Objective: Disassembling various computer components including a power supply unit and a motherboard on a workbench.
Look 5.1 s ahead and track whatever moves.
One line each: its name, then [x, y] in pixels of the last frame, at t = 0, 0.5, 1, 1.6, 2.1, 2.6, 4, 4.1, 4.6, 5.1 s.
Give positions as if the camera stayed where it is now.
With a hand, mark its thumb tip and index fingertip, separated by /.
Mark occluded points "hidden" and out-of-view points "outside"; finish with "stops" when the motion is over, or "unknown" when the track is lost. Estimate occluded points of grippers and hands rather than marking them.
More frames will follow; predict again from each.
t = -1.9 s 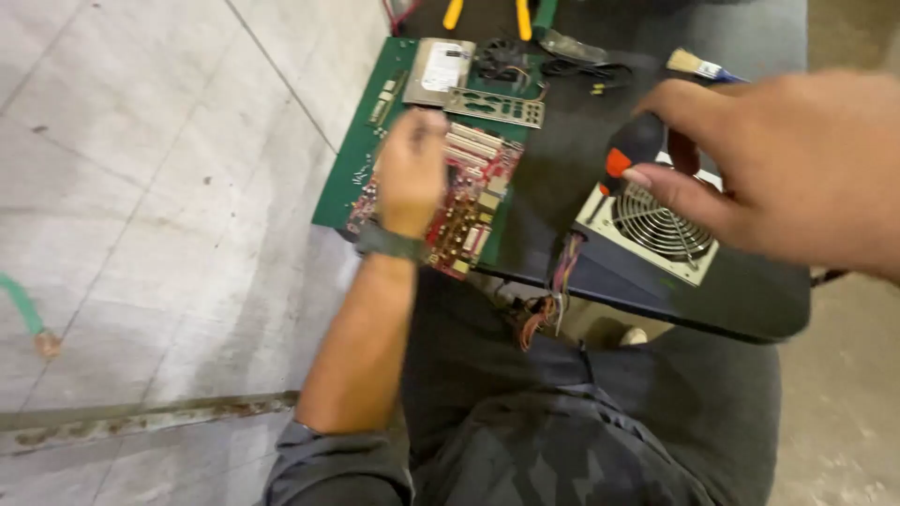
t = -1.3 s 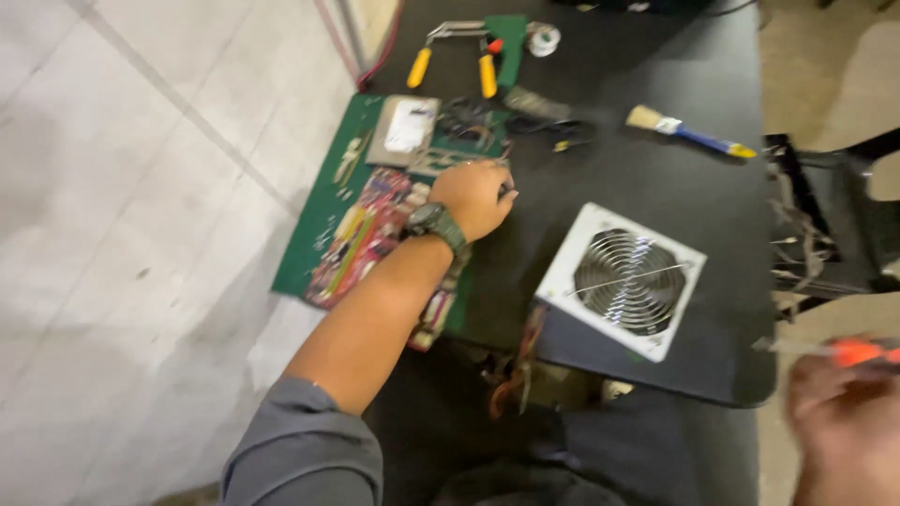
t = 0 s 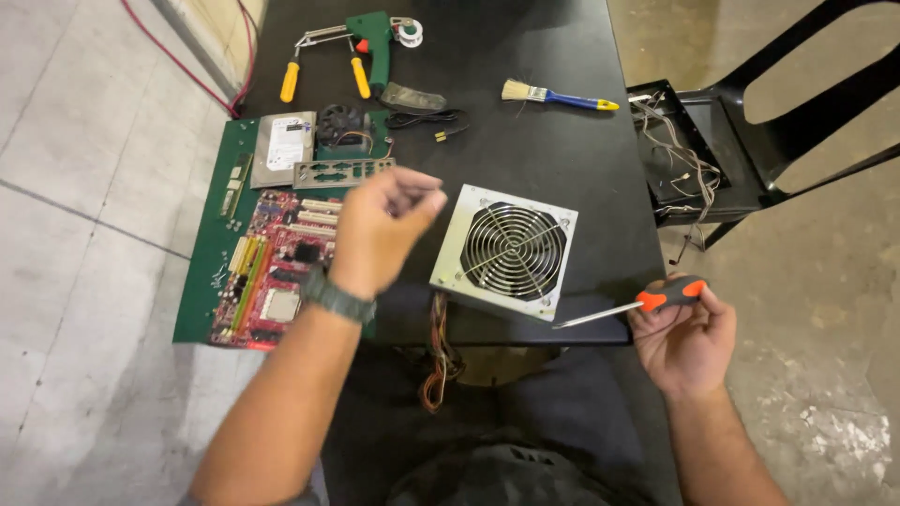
orange and black screwdriver: [648, 301] [625, 374] [634, 390] [631, 392] [625, 398] [601, 401] [639, 347] [687, 337] [759, 318] [694, 303]
small screw: hidden [475, 412] [490, 378] [492, 383] [485, 395] [458, 408] [574, 264] [580, 256] [581, 290] [555, 309]
left hand: [438, 201]/[435, 189] [469, 383]/[475, 404] [475, 371]/[494, 383] [474, 384]/[491, 386] [470, 391]/[484, 413] [449, 403]/[454, 422] [525, 343]/[520, 326] [530, 337]/[528, 268] [531, 327]/[577, 252] [530, 323]/[571, 255]
right hand: [705, 293]/[675, 286] [696, 366]/[664, 353] [716, 418]/[698, 389] [713, 414]/[690, 390] [711, 421]/[700, 386] [683, 413]/[664, 400] [688, 369]/[664, 392] [746, 360]/[717, 375] [870, 325]/[839, 318] [758, 287]/[761, 281]

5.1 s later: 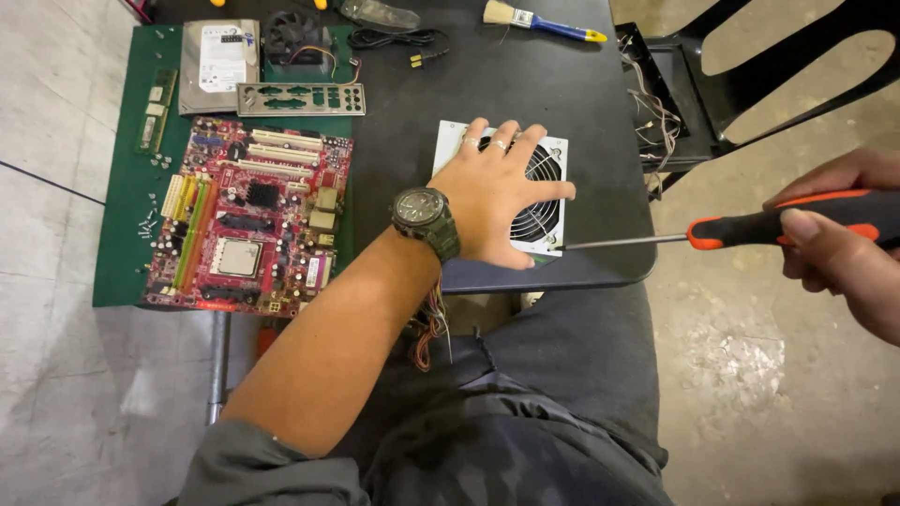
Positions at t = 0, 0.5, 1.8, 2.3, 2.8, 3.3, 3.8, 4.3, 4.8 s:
orange and black screwdriver: [707, 235] [678, 229] [628, 222] [632, 229] [654, 228] [690, 226] [739, 243] [700, 228] [669, 226]
small screw: [558, 249] [552, 250] [548, 253] [545, 254] [564, 248] [577, 249] [586, 250] [576, 242] [571, 246]
left hand: [527, 265]/[572, 191] [529, 267]/[575, 189] [532, 272]/[580, 190] [528, 271]/[578, 190] [539, 267]/[552, 233] [558, 254]/[549, 252] [554, 249]/[541, 256] [542, 254]/[549, 244] [544, 254]/[547, 250]
right hand: [782, 215]/[776, 210] [730, 209]/[747, 200] [632, 192]/[692, 205] [643, 202]/[697, 213] [666, 206]/[717, 213] [732, 202]/[745, 203] [828, 212]/[812, 217] [762, 199]/[763, 206] [709, 184]/[717, 192]

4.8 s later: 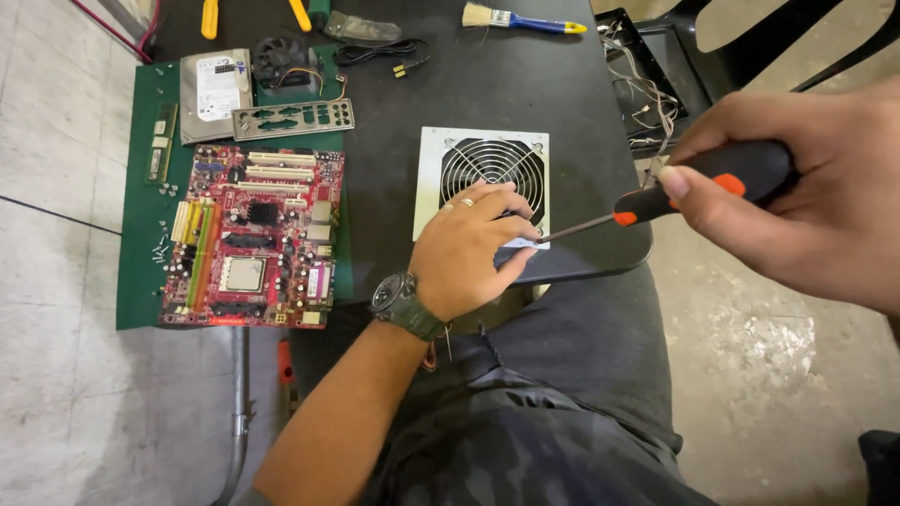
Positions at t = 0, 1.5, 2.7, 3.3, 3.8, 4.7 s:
orange and black screwdriver: [634, 211] [582, 229] [592, 207] [587, 204] [594, 218] [592, 212]
left hand: [530, 248]/[534, 244] [551, 248]/[556, 230] [557, 242]/[558, 238] stops
right hand: [666, 167]/[677, 174] [567, 176]/[732, 199] [629, 174]/[689, 153] [639, 213]/[650, 153] [606, 162]/[739, 178] [626, 190]/[656, 148]

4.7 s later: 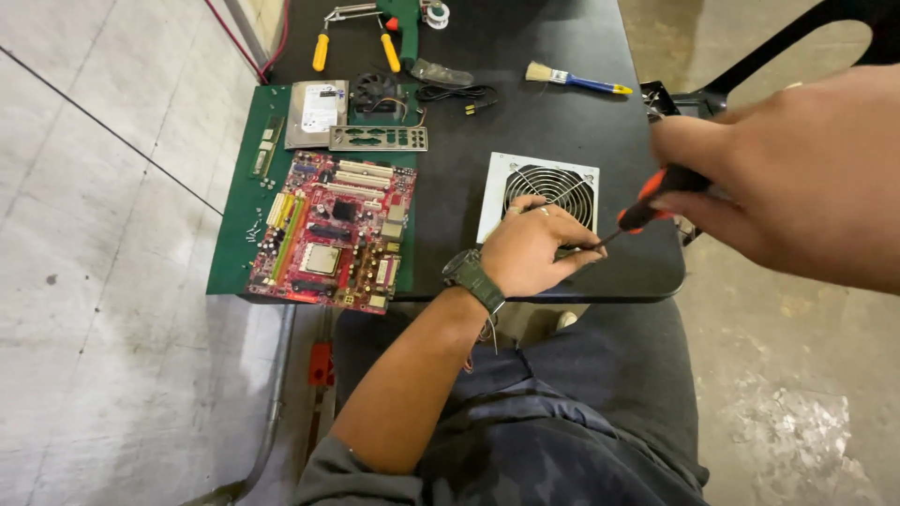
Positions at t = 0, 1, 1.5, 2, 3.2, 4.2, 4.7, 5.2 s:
orange and black screwdriver: [638, 214] [644, 218] [648, 215] [648, 211] [661, 181] [667, 190] [661, 134] [609, 87]
left hand: [600, 256]/[599, 252] [600, 255]/[599, 257] [603, 260]/[596, 259] [601, 256]/[602, 256] [596, 259]/[600, 250] [589, 263]/[583, 265] [549, 244]/[534, 194] [546, 247]/[493, 189]
right hand: [669, 195]/[693, 166] [645, 194]/[740, 188] [668, 207]/[734, 179] [652, 191]/[729, 168] [639, 202]/[702, 176] [726, 215]/[695, 201] [641, 162]/[654, 155] [582, 108]/[589, 90]

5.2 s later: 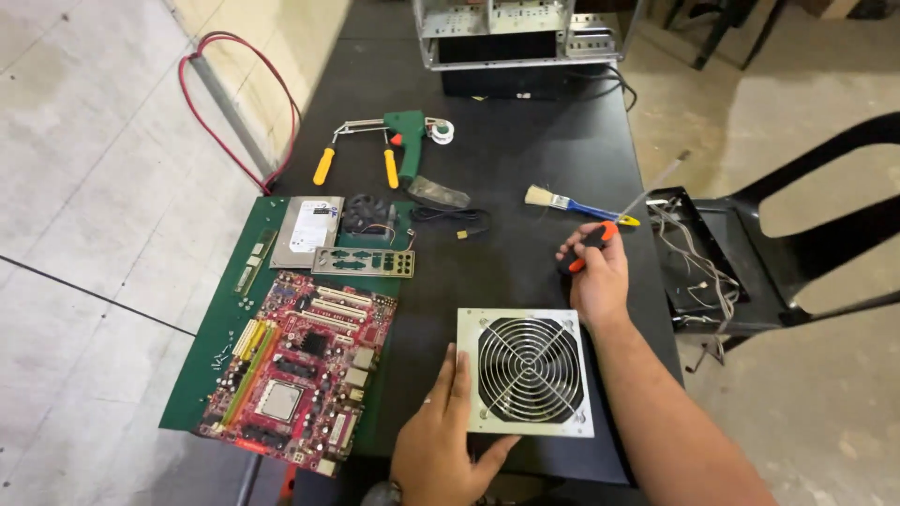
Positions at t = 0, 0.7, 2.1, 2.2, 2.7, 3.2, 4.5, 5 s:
orange and black screwdriver: [606, 231] [574, 225] [640, 218] [636, 213] [615, 213] [649, 488] [719, 199] [645, 172]
grey power supply unit with fan and cables: [525, 371] [545, 370] [528, 200] [530, 212] [558, 291] [521, 367] [570, 130] [535, 128]
left hand: [516, 430]/[462, 350] [561, 272]/[534, 244] [542, 260]/[520, 124] [541, 271]/[524, 135] [574, 360]/[542, 219] [545, 432]/[447, 317] [615, 169]/[510, 117] [577, 163]/[496, 115]
right hand: [577, 248]/[583, 232] [561, 225]/[543, 232] [644, 203]/[624, 226] [635, 203]/[613, 225] [608, 210]/[595, 231] outside [702, 189]/[706, 196] [633, 169]/[639, 167]

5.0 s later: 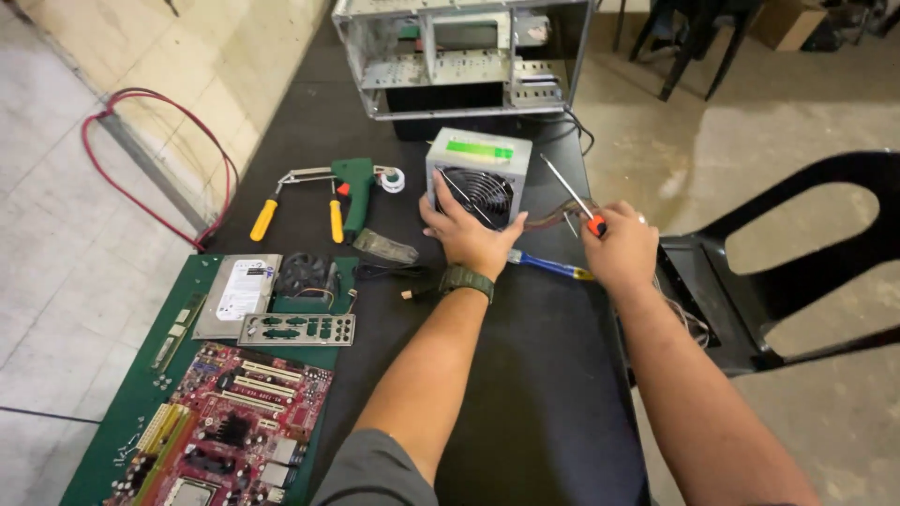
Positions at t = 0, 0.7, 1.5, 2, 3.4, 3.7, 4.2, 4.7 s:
orange and black screwdriver: [595, 224] [586, 233] [483, 369] [520, 390] [536, 425] [529, 435] [517, 430] [472, 366]
metal I/O shield plate: [297, 329] [297, 329] [297, 329] [297, 329] [314, 347] [418, 459] [434, 428] [394, 407]
left hand: [521, 217]/[431, 172] [496, 247]/[454, 229] outside/[461, 459] outside [303, 394]/[300, 346] [417, 501]/[411, 460] [425, 463]/[422, 439] [401, 432]/[387, 413]
right hand: [582, 221]/[589, 218] [573, 235]/[582, 224] [470, 345]/[480, 320] [514, 356]/[493, 383] [533, 385]/[536, 418] [518, 395]/[527, 437] [505, 398]/[480, 388] [465, 343]/[454, 330]

